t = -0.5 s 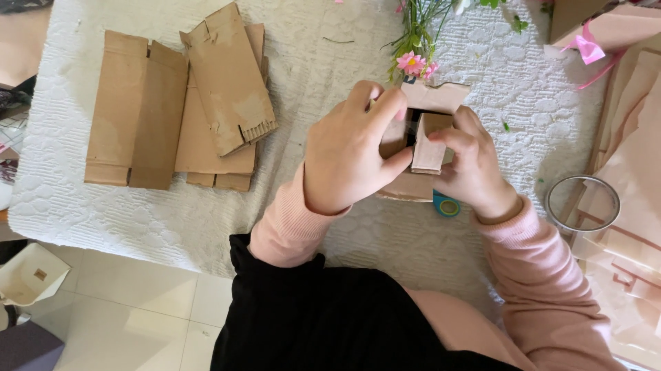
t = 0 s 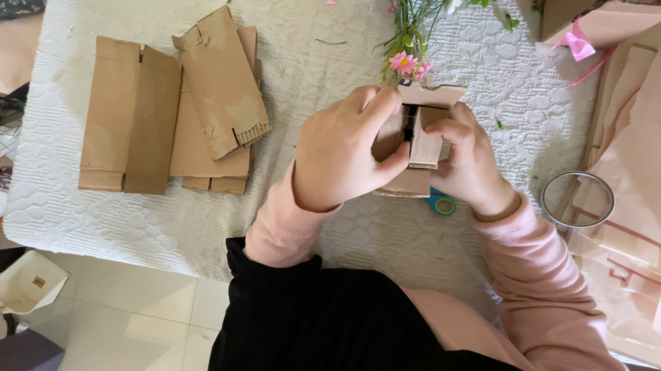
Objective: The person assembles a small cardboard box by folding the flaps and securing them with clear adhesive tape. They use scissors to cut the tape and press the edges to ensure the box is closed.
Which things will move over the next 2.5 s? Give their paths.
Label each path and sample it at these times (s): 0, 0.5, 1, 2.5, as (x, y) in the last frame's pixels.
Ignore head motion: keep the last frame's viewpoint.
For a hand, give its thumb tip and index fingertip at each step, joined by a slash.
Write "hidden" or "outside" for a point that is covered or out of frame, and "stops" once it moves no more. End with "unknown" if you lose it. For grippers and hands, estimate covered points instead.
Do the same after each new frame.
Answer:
small brown cardboard box: (418, 139) (421, 130) (424, 120) (425, 86)
left hand: (405, 140)/(392, 109) (398, 151)/(380, 155) (415, 164)/(384, 133) (453, 142)/(431, 80)
right hand: (413, 149)/(434, 128) (415, 141)/(440, 120) (408, 153)/(442, 111) (431, 167)/(449, 119)

